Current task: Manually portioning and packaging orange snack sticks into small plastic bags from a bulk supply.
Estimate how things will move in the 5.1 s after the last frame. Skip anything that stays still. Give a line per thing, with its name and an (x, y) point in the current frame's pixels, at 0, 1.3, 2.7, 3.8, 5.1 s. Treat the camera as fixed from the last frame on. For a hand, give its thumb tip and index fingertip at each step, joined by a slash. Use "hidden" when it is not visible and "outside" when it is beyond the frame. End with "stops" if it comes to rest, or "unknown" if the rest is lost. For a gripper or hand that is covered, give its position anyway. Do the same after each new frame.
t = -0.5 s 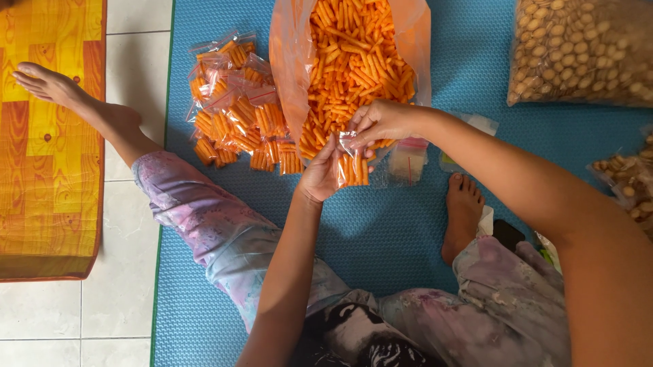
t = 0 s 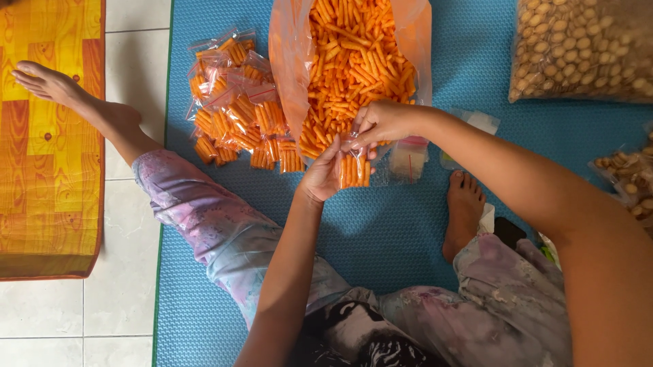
small clear zip bag of orange snack sticks: (354, 164) (351, 156) (329, 156) (340, 164) (350, 161)
left hand: (338, 132)/(371, 139) (331, 127)/(376, 141) (299, 124)/(348, 124) (324, 139)/(362, 146) (330, 131)/(367, 137)
right hand: (353, 150)/(360, 153) (357, 144)/(354, 139) (399, 128)/(400, 131) (366, 110)/(359, 98) (353, 146)/(344, 131)

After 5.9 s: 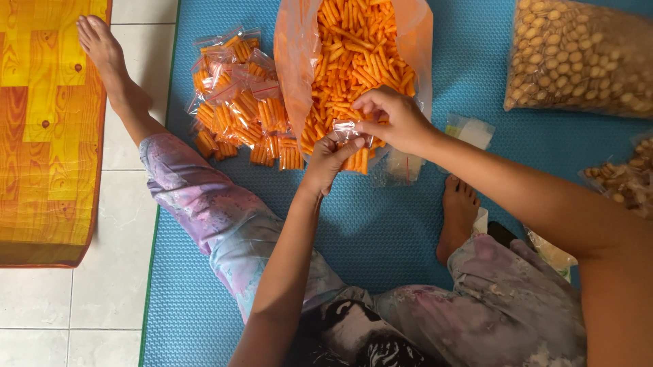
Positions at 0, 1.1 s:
left hand: (371, 137)/(367, 133) (359, 128)/(358, 127)
right hand: (357, 126)/(355, 105) (364, 131)/(364, 129)

